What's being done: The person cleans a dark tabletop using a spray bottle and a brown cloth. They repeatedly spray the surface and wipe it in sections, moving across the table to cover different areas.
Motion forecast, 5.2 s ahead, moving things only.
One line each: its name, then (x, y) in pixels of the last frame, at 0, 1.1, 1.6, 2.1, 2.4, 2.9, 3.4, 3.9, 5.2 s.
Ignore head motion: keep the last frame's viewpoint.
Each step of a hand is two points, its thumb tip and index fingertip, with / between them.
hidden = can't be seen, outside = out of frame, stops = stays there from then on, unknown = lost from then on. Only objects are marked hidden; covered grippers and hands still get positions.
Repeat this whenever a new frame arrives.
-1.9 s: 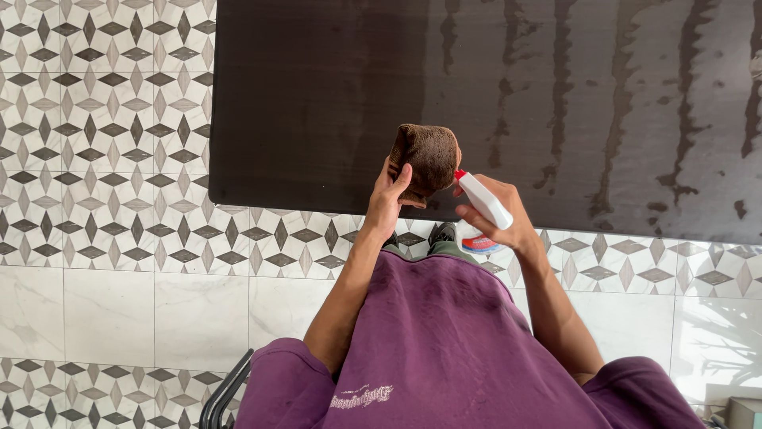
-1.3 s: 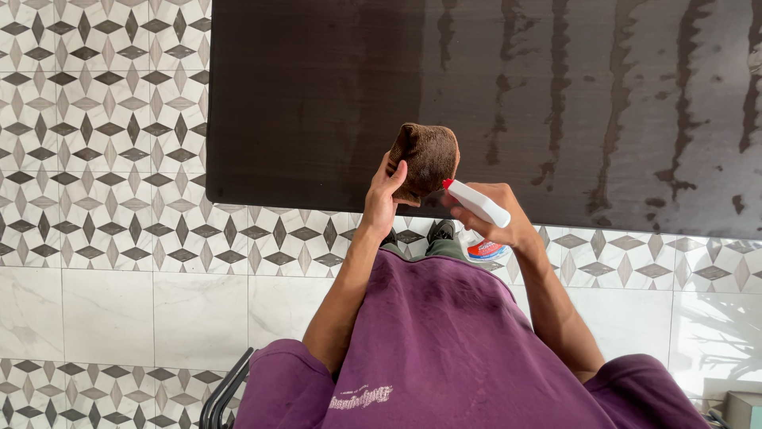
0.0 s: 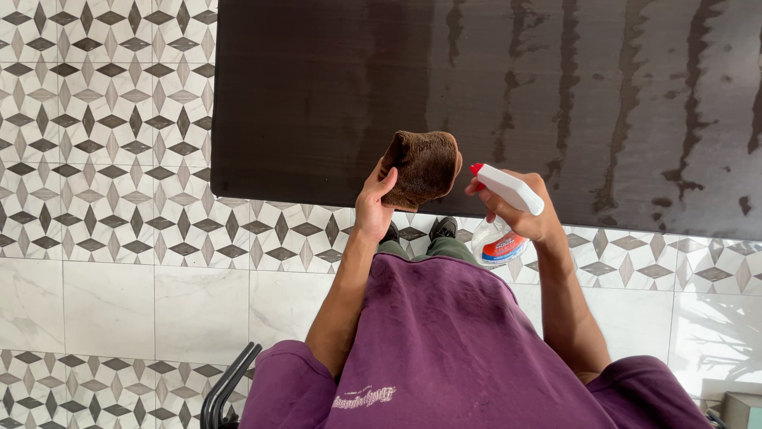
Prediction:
brown cloth: (423, 168) (418, 157) (389, 159) (392, 166) (393, 167) (392, 154) (402, 169) (379, 148) (396, 129)
spray bottle with white and red trigger head: (502, 217) (503, 215) (494, 197) (492, 186) (491, 185) (474, 169) (471, 161) (472, 161) (478, 162)
left hand: (391, 167)/(404, 150) (386, 155)/(401, 143) (407, 170)/(405, 152) (422, 173)/(407, 162) (420, 172)/(395, 148) (420, 153)/(396, 131) (428, 179)/(412, 154) (406, 142)/(378, 122) (427, 126)/(400, 98)
right hand: (484, 195)/(474, 186) (477, 199)/(467, 189) (477, 178)/(469, 165) (478, 168)/(473, 154) (476, 168)/(472, 153) (454, 173)/(478, 129) (451, 162)/(473, 126) (454, 158)/(478, 123) (460, 158)/(482, 124)

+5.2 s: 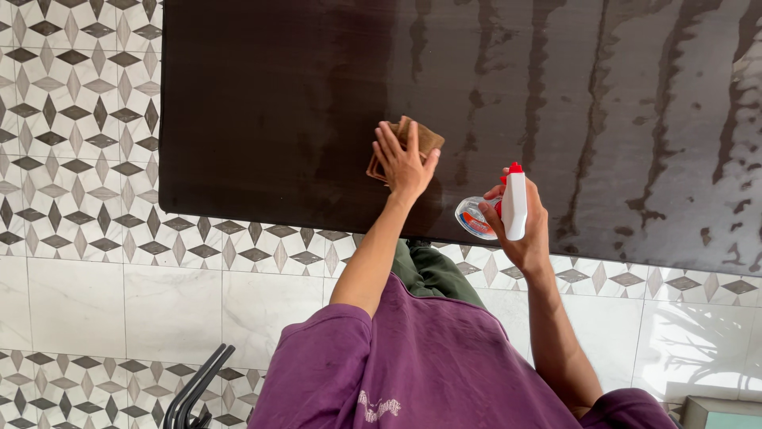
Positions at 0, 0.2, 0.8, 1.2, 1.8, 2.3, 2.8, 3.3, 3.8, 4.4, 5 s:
brown cloth: (405, 150) (415, 159) (387, 149) (419, 143) (392, 142) (425, 147) (392, 140) (431, 126) (412, 156) (423, 111) (406, 125)
left hand: (437, 149)/(411, 119) (446, 166)/(423, 134) (416, 145)/(387, 121) (451, 151)/(428, 117) (418, 143)/(392, 116) (459, 165)/(439, 125) (421, 141)/(390, 114) (466, 145)/(448, 99) (441, 163)/(415, 130) (460, 121)/(444, 85) (436, 123)/(416, 97)
right hand: (481, 204)/(505, 171) (478, 205)/(504, 172) (472, 209)/(497, 175) (472, 200)/(502, 169) (470, 206)/(511, 167) (472, 204)/(516, 163) (474, 203)/(518, 162) (480, 201)/(524, 162) (487, 200)/(531, 156) stops

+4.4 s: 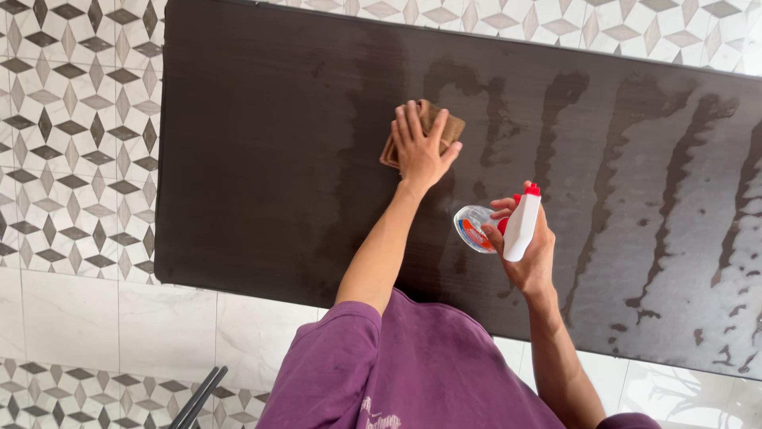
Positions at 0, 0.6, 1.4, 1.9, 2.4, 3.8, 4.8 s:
brown cloth: (423, 133) (406, 147) (424, 138) (419, 90) (429, 117) (422, 90) (421, 72)
spray bottle with white and red trigger head: (502, 225) (507, 226) (514, 222) (518, 221) (522, 222) (540, 227) (535, 222)
left hand: (458, 145)/(443, 109) (435, 146)/(416, 120) (453, 145)/(441, 115) (452, 88)/(434, 55) (453, 130)/(450, 97) (452, 86)/(436, 56) (451, 69)/(436, 37)
right hand: (482, 226)/(523, 182) (485, 226)/(526, 183) (491, 223)/(532, 180) (494, 223)/(537, 178) (500, 223)/(540, 180) (518, 227)/(562, 184) (511, 222)/(552, 179)

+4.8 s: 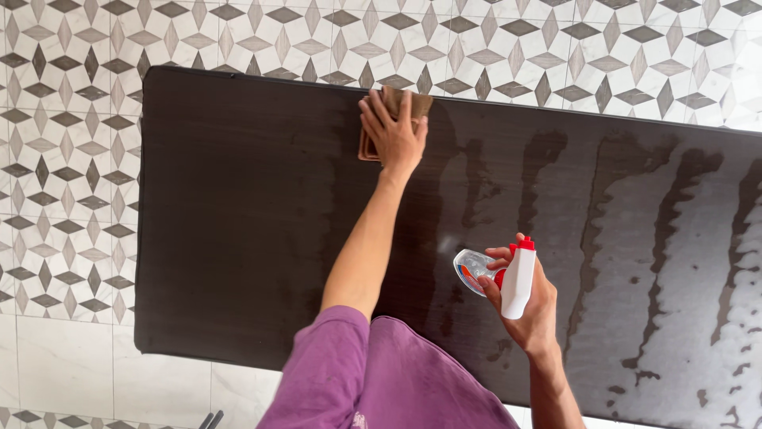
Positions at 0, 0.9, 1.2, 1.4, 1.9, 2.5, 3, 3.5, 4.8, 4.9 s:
brown cloth: (395, 122) (386, 149) (419, 159) (414, 138) (391, 166) (422, 224) (431, 289) (442, 299) (444, 279) (441, 283)
spray bottle with white and red trigger head: (501, 276) (497, 274) (494, 274) (494, 276) (489, 288) (493, 296) (493, 314) (506, 325) (481, 354) (491, 369)
left hand: (425, 118)/(408, 89) (412, 139)/(389, 118) (449, 163)/(433, 136) (444, 138)/(431, 112) (406, 162)/(394, 141) (403, 228)/(407, 204) (404, 283)/(425, 259) (432, 319)/(420, 279) (429, 289)/(425, 253) (422, 291)/(424, 254)
right hand: (478, 277)/(516, 233) (475, 274)/(512, 230) (471, 275)/(508, 230) (471, 277)/(509, 231) (467, 290)/(494, 245) (466, 288)/(514, 255) (471, 299)/(512, 271) (481, 309)/(523, 278) (456, 361)/(470, 324) (458, 372)/(482, 333)

